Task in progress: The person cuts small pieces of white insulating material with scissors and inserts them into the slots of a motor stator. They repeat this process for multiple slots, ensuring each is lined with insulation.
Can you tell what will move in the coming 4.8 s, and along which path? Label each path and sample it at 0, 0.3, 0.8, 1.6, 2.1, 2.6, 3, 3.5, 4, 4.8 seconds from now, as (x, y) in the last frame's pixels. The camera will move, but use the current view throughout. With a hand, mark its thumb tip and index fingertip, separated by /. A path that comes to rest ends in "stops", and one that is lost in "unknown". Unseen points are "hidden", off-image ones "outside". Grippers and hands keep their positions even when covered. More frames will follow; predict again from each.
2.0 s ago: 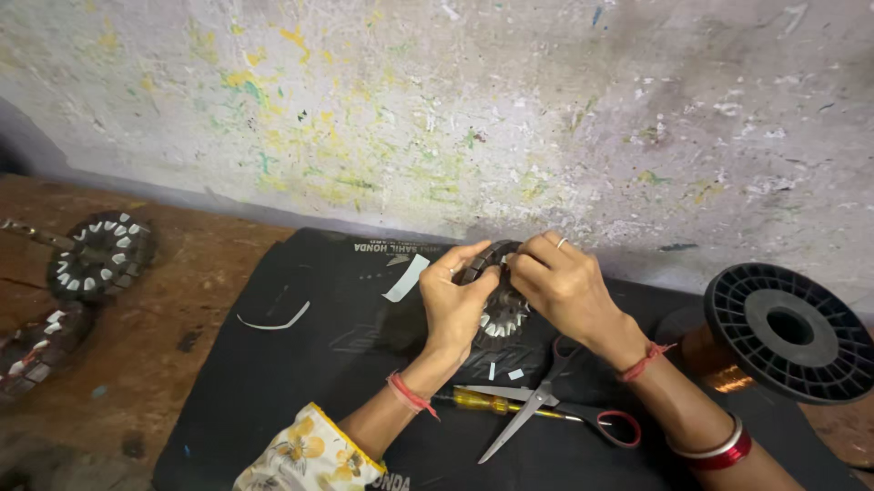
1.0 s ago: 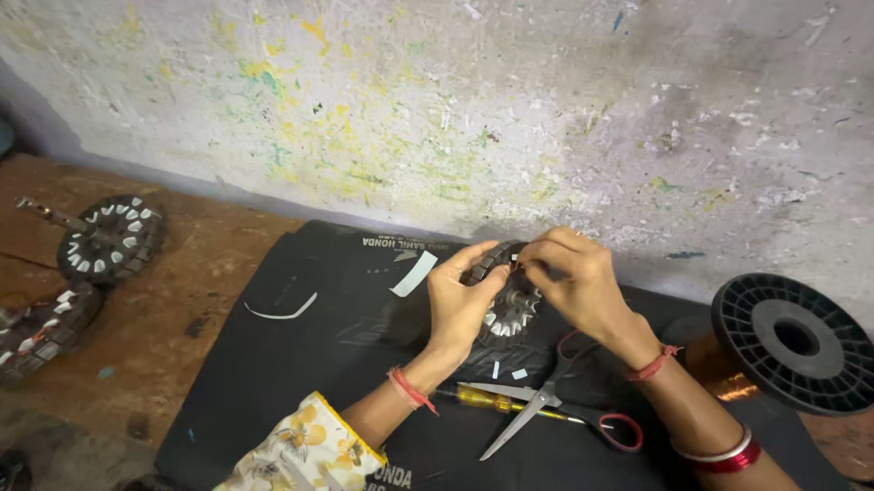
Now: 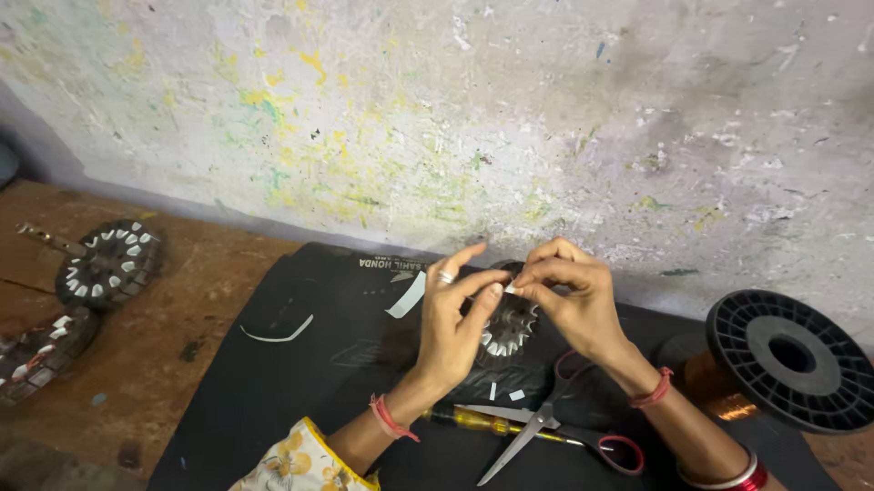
left hand: (496, 291)/(502, 275) (509, 305)/(503, 283) (501, 300)/(499, 290) (502, 307)/(502, 295) (503, 302)/(502, 296) (506, 303)/(500, 279) (496, 293)/(489, 256) (501, 300)/(499, 266) stops
right hand: (519, 287)/(519, 282) (520, 293)/(513, 283) (516, 303)/(511, 286) (515, 306)/(514, 291) (517, 304)/(515, 284) (525, 293)/(525, 287) (529, 281)/(530, 287) (524, 282)/(526, 287) (522, 276)/(527, 295) (523, 274)/(527, 297)

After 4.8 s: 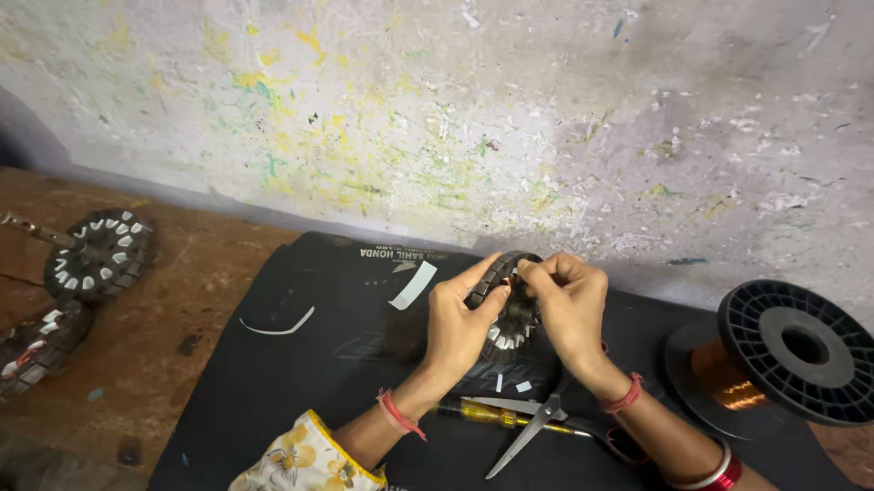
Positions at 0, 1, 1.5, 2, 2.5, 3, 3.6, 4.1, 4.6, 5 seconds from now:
round motor stator with copper windings: (508, 304) (509, 306) (512, 307) (510, 306) (510, 307) (512, 308) (532, 304) stops
wide white insulation strip: (414, 285) (414, 285) (414, 285) (414, 285) (414, 285) (414, 285) (429, 286) (455, 263) (490, 265) (507, 258)
left hand: (505, 290)/(503, 255) (503, 291)/(503, 256) (505, 292)/(502, 257) (503, 291)/(502, 256) (506, 285)/(510, 265) (504, 288)/(512, 273) (428, 288)/(415, 265) (435, 248)/(431, 249) (457, 251)/(452, 254) (464, 256)/(469, 259)
right hand: (528, 263)/(532, 286) (523, 272)/(528, 267) (527, 272)/(528, 261) (523, 272)/(526, 263) (524, 273)/(519, 248) (519, 272)/(517, 250) (554, 251)/(550, 239) (613, 423)/(568, 365) (637, 462)/(575, 370) (648, 464)/(577, 374)

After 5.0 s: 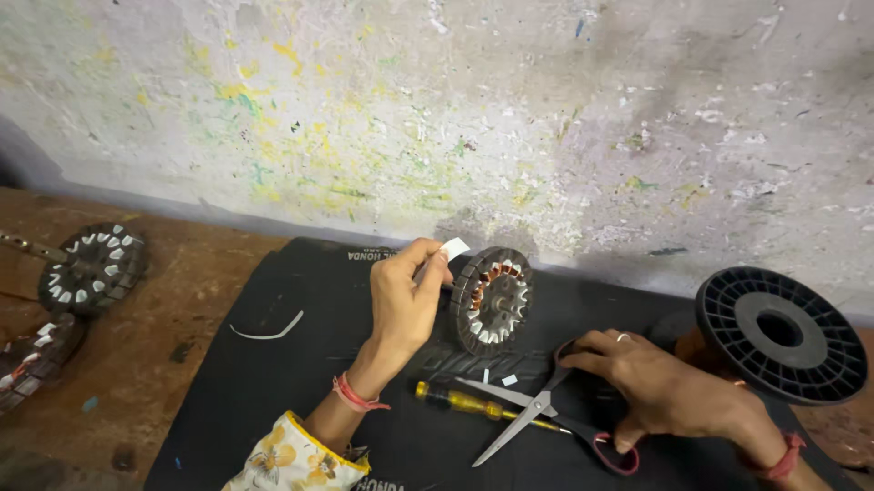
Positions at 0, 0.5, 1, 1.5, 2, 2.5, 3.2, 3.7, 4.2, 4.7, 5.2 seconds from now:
scissors with red and black handles: (541, 402) (542, 398) (555, 391) (582, 321) (555, 348) (554, 350) (559, 355) (552, 360) (550, 364) (555, 364) (602, 316)
wide white insulation strip: (445, 254) (446, 253) (438, 260) (494, 282) (518, 307) (525, 319) (527, 322) (499, 337) (485, 357) (490, 362) (502, 388)
small white insulation piece: hidden hidden hidden hidden hidden hidden hidden (527, 322) (521, 327) (530, 348) (539, 367)
left hand: (441, 253)/(447, 256) (443, 252)/(450, 262) (437, 245)/(440, 244) (487, 284)/(499, 284) (510, 317)/(519, 322) (512, 326)/(523, 332) (513, 325)/(524, 333) (514, 337)/(521, 289) (512, 342)/(533, 333) (518, 337)/(535, 320) (535, 359)/(546, 359)
right hand: (629, 450)/(559, 365) (611, 428)/(571, 368) (613, 440)/(585, 379) (590, 385)/(601, 350) (552, 421)/(575, 372) (552, 422)/(584, 383) (558, 415)/(595, 392) (561, 422)/(591, 402) (561, 428)/(592, 412) (572, 433)/(595, 410) (601, 383)/(603, 375)

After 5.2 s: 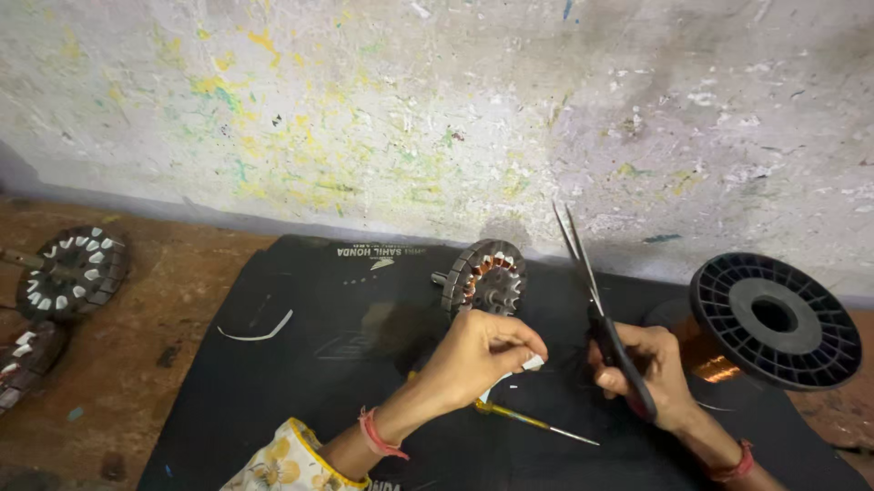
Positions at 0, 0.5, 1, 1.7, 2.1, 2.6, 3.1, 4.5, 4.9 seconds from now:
scissors with red and black handles: (597, 307) (587, 311) (560, 336) (555, 344) (557, 345) (583, 325) (550, 335) (553, 340) (556, 340)
wide white insulation strip: (497, 383) (521, 388) stops
small white insulation piece: (534, 361) (535, 354) (514, 309) (524, 322) (517, 328) (519, 316) (518, 310) (525, 315) (524, 318)
left hand: (530, 353)/(541, 353) (539, 356)/(539, 334) (507, 313)/(494, 294) (512, 326)/(494, 311) (515, 321)/(497, 306) (515, 317)/(513, 293) (509, 310)/(512, 299) (516, 316)/(521, 305) (516, 317)/(519, 305)
right hand: (597, 376)/(599, 367) (586, 376)/(595, 366) (556, 403)/(583, 351) (553, 410)/(594, 368) (554, 401)/(598, 376) (567, 382)/(600, 360) (544, 401)/(576, 331) (549, 406)/(586, 368) (550, 397)/(594, 375)

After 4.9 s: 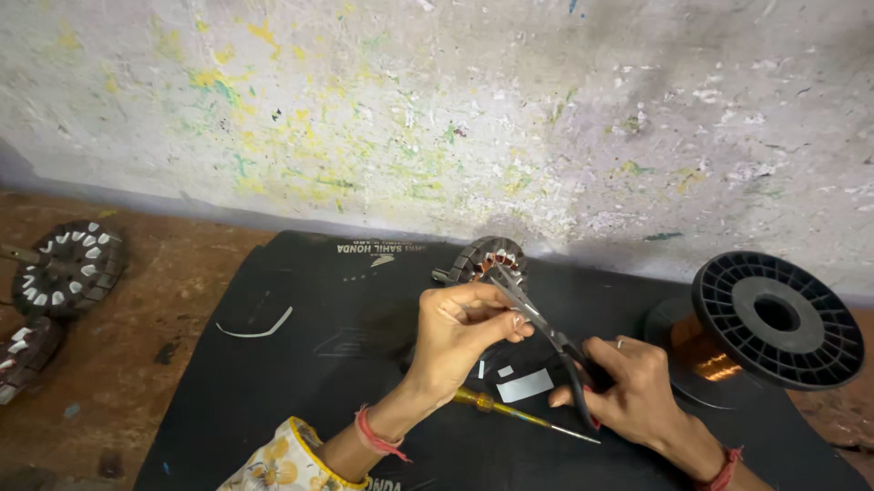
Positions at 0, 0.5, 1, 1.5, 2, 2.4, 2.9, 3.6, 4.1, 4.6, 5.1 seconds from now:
round motor stator with copper windings: (490, 277) (490, 277) (490, 277) (490, 277) (490, 277) (490, 277) (481, 293) stops
scissors with red and black handles: (557, 340) (565, 340) (533, 399) stops
small white insulation piece: (524, 318) (481, 283) (487, 282) (490, 277) (492, 271) (494, 267) (496, 260) (480, 267) (480, 267) (478, 269) (488, 259)
left hand: (517, 316)/(520, 305) (481, 290)/(485, 271) (480, 286)/(481, 269) (503, 309)/(509, 281) (483, 291)/(482, 268) (466, 277)/(467, 251) (463, 273)/(466, 252) (471, 287)/(471, 248) stops
right hand: (551, 397)/(595, 375) (564, 370)/(582, 351) (569, 357)/(563, 343) (533, 306)/(518, 313) (510, 297)/(497, 288) (510, 272)/(502, 263) (509, 263)/(508, 256) (493, 270)/(493, 260) (496, 273)/(497, 266) (504, 276)/(499, 272) (500, 263)/(499, 254)

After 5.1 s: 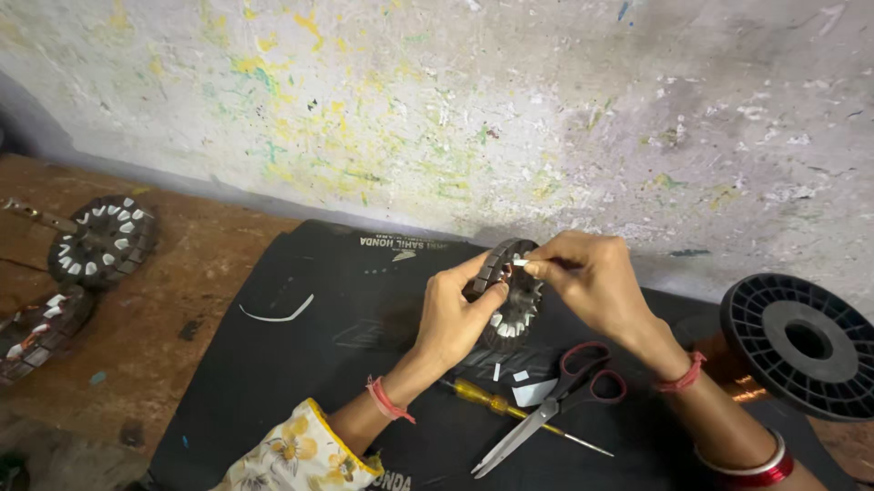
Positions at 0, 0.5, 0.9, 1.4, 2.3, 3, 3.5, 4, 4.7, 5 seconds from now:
left hand: (504, 287)/(501, 246) (509, 281)/(504, 262) (506, 278)/(501, 273) (506, 279)/(501, 272) (498, 269)/(493, 242) (508, 278)/(503, 261) (508, 278)/(504, 264) (504, 275)/(503, 269) (491, 275)/(493, 244) (504, 282)/(505, 252)
right hand: (532, 267)/(532, 258) (528, 277)/(520, 264) (528, 280)/(520, 265) (521, 292)/(516, 263) (531, 265)/(530, 254) (524, 276)/(517, 255) (522, 278)/(520, 259) (520, 284)/(518, 255) (524, 267)/(527, 259) (522, 267)/(527, 261)

